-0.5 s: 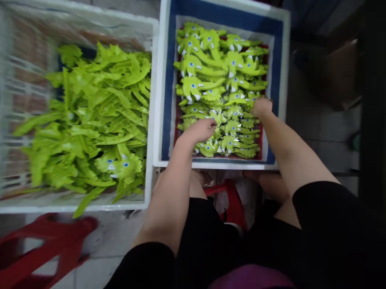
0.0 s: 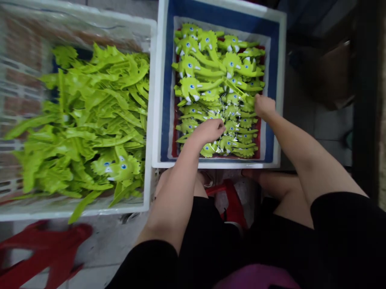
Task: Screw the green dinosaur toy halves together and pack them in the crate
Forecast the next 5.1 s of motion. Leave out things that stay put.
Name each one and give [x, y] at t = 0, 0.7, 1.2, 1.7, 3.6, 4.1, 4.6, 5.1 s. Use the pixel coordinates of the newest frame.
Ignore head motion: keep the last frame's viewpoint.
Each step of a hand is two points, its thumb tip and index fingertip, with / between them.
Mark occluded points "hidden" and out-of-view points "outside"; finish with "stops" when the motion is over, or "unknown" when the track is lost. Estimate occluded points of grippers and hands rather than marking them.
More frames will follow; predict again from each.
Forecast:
green dinosaur head half: [240, 95] [264, 126] [253, 123] [263, 120] hidden [250, 100] [247, 95] outside
green dinosaur head half: [236, 98] [248, 121] [234, 120] [241, 115] hidden [215, 126] [140, 92] [140, 92]
left hand: [224, 128]/[223, 127] [256, 150]/[265, 114] [260, 133]/[242, 114] [258, 152]/[253, 106] unknown
right hand: [250, 105]/[254, 101] [256, 150]/[251, 115] [255, 140]/[257, 121] [248, 148]/[253, 105] [258, 137]/[257, 121] [274, 120]/[274, 116] [270, 122]/[276, 125] outside

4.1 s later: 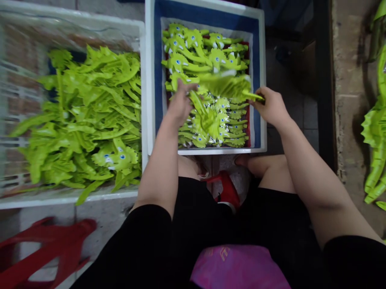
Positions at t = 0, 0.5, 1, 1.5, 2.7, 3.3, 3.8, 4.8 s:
green dinosaur head half: [228, 87] [223, 82] outside outside hidden hidden hidden hidden
green dinosaur head half: [204, 116] [131, 87] stops
green dinosaur head half: hidden hidden hidden hidden [232, 117] [232, 123] [233, 127] [225, 118]
left hand: [191, 80]/[208, 97] [170, 79]/[180, 82] [229, 129]/[228, 127] unknown
right hand: [252, 104]/[251, 101] [247, 106]/[252, 108] outside [365, 161]/[372, 140] [237, 126]/[239, 122] [230, 133]/[232, 110] [239, 116]/[241, 109] [226, 128]/[232, 100]

